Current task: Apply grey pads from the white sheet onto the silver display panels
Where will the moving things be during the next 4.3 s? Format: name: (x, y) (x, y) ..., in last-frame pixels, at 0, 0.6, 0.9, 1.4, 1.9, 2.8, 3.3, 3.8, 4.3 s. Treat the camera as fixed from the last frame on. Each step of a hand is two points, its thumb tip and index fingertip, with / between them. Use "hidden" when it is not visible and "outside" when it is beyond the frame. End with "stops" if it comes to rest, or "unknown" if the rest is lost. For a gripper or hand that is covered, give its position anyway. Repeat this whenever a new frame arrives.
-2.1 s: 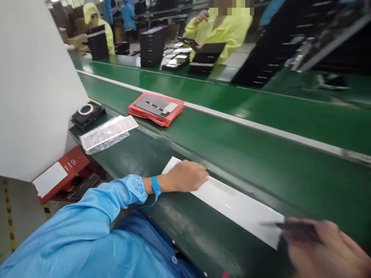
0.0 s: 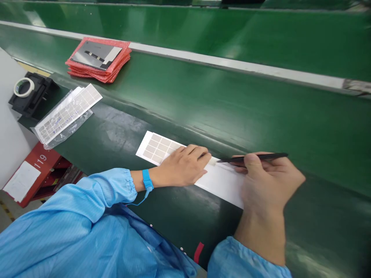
black tweezers: (253, 158) (250, 157) (249, 157) (296, 167) (292, 159) (285, 147) (279, 145) (284, 142) (285, 140)
small grey pad: (213, 161) (212, 161) (211, 162) (250, 165) (248, 158) (244, 147) (241, 145) (241, 139) (241, 134)
left hand: (204, 169)/(207, 159) (204, 169)/(206, 159) (203, 169)/(206, 159) (202, 165)/(209, 157) (205, 246)/(194, 236) (203, 230)/(200, 225) (204, 223)/(203, 220) (205, 219)/(208, 220) (211, 232)/(220, 222)
right hand: (245, 154)/(250, 157) (242, 155)/(247, 157) (241, 153)/(245, 157) (290, 160)/(295, 169) unknown

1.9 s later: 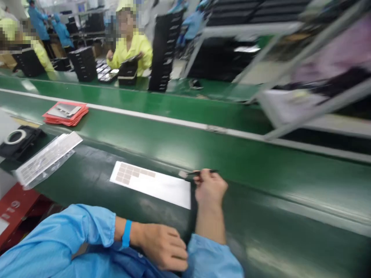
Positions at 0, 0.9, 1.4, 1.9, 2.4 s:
black tweezers: (203, 173) (200, 166) (198, 165) (199, 163) (199, 162)
small grey pad: (185, 176) (182, 169) (181, 168) (180, 164) (178, 161)
left hand: (178, 260)/(170, 255) (177, 248)/(173, 242) (177, 240)/(174, 237) (176, 235)/(178, 235) (183, 247)/(187, 235)

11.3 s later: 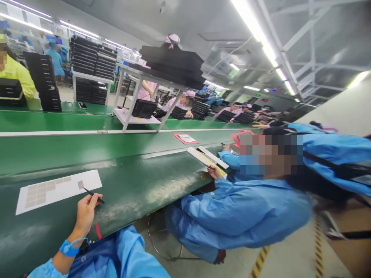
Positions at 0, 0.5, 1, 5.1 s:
black tweezers: (94, 195) (100, 204) (92, 195) (111, 168)
small grey pad: (81, 185) (87, 193) (74, 187) (102, 177)
left hand: (99, 193)/(100, 195) (103, 198)/(108, 204) (94, 189)/(100, 193) unknown

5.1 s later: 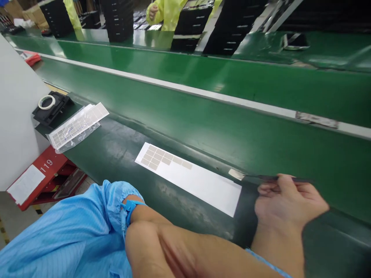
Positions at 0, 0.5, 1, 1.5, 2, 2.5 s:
black tweezers: (277, 178) (274, 176) (268, 173) (270, 172) (288, 175) outside
small grey pad: (236, 174) (234, 171) (232, 169) (235, 166) (251, 171) outside
right hand: (275, 176)/(280, 182) (271, 173)/(276, 179) (272, 169)/(274, 175) (280, 167)/(276, 172) (306, 178)/(286, 173) outside

